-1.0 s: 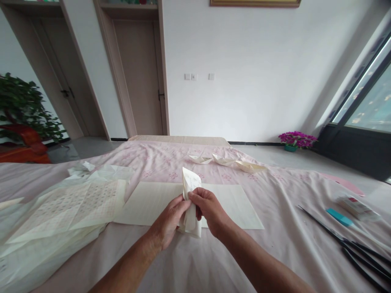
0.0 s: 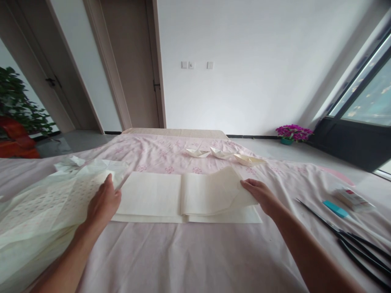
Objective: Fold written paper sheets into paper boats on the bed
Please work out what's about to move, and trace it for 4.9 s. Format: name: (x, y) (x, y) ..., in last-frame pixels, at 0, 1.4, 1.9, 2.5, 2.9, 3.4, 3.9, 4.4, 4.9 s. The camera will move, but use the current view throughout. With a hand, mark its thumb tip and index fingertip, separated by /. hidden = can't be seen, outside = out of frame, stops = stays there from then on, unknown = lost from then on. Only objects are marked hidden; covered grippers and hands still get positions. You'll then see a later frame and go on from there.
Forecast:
cream paper writing pad: (185, 196) (190, 196) (186, 196) (187, 198) (185, 197) (185, 197) (187, 199) (187, 216) (185, 219)
right hand: (240, 181)/(242, 188) (225, 181)/(229, 186) (246, 190)/(249, 195) (240, 189)/(240, 181) (210, 220)/(200, 202) (219, 217)/(201, 206) (223, 235)/(203, 220) (189, 201)/(187, 175) (201, 198)/(199, 185)

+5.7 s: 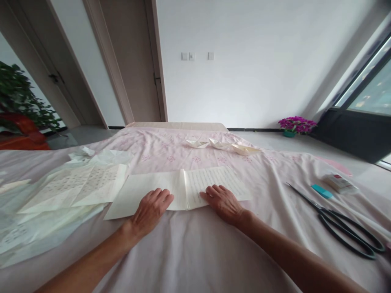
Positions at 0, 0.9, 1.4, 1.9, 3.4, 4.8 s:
large black scissors: (333, 221) (333, 221) (326, 218) (317, 210) (201, 256) (197, 232)
left hand: (163, 200)/(171, 200) (185, 199)/(189, 187) (181, 202)/(185, 188) (177, 212)/(187, 198) (178, 203)/(183, 191) (182, 216)/(189, 222)
right hand: (207, 198)/(203, 195) (221, 220)/(205, 210) (360, 239)/(349, 232) (312, 222)/(320, 233) (209, 291)/(188, 276) (196, 258)/(186, 249)

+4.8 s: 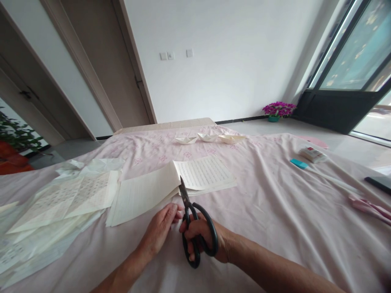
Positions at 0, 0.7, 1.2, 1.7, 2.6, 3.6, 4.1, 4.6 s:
cream paper writing pad: (170, 184) (173, 184) (177, 184) (177, 185) (178, 186) (172, 187) stops
large black scissors: (193, 218) (204, 212) (205, 225) (214, 219) (213, 229) (193, 232) (190, 227) (186, 220)
left hand: (176, 204)/(183, 210) (166, 166)/(182, 160) (179, 173)/(182, 170) unknown
right hand: (189, 235)/(181, 231) (199, 235)/(186, 218) (196, 248)/(184, 233) (202, 246)/(187, 228) (198, 263)/(192, 241) (185, 249)/(171, 238) (186, 250)/(171, 238) (181, 251)/(171, 238)

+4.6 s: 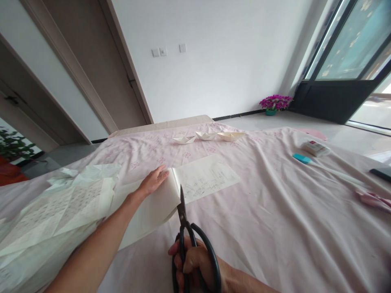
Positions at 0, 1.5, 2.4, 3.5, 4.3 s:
cream paper writing pad: (171, 191) (176, 186) stops
large black scissors: (188, 236) (197, 220) (200, 217) (202, 212) (201, 209)
left hand: (170, 175)/(168, 168) (162, 166)/(161, 168) (168, 168)/(166, 170) (171, 169)/(169, 172) (172, 170)/(171, 173)
right hand: (184, 268)/(173, 252) (208, 257)/(192, 242) (210, 253)/(195, 238) (206, 243)/(196, 232) (208, 239)/(194, 229)

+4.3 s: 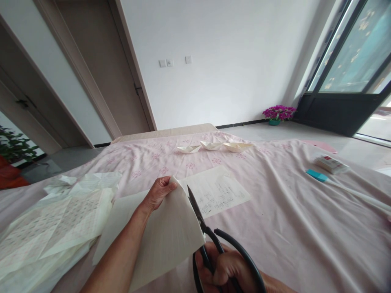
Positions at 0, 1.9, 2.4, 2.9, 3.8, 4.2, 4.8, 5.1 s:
cream paper writing pad: (182, 201) (182, 203) (181, 202) (180, 202) (179, 203) (201, 196) stops
large black scissors: (212, 238) (215, 240) (214, 236) (213, 232) (213, 229) (221, 225) (282, 204) (283, 205)
loose cream paper sheets: hidden hidden hidden hidden hidden (182, 249) (169, 222) (167, 219)
left hand: (177, 185)/(175, 188) (185, 185)/(184, 193) (186, 185)/(186, 194) (186, 185)/(184, 195) (187, 187)/(185, 197) (192, 192)/(185, 201) (161, 165)/(161, 175) (155, 159)/(157, 168)
right hand: (222, 283)/(204, 266) outside unknown

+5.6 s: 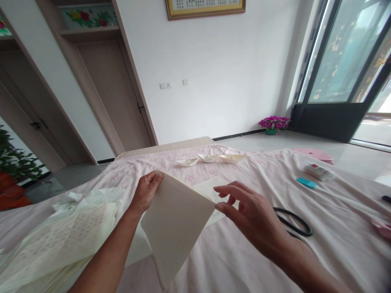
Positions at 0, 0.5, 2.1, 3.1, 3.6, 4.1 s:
cream paper writing pad: (202, 195) (202, 195) (175, 214) (177, 219) (176, 215) (175, 208)
large black scissors: (281, 218) (281, 218) (281, 218) (281, 218) (276, 218) (271, 219)
loose cream paper sheets: (175, 221) (177, 225) (136, 195) stops
left hand: (162, 175)/(160, 184) (159, 184)/(159, 192) (128, 193)/(122, 188) (175, 203)/(174, 193) (192, 226)/(196, 206) (197, 209)/(204, 197)
right hand: (217, 202)/(214, 193) (209, 207)/(205, 210) (188, 224)/(177, 215) (230, 213)/(219, 199) unknown

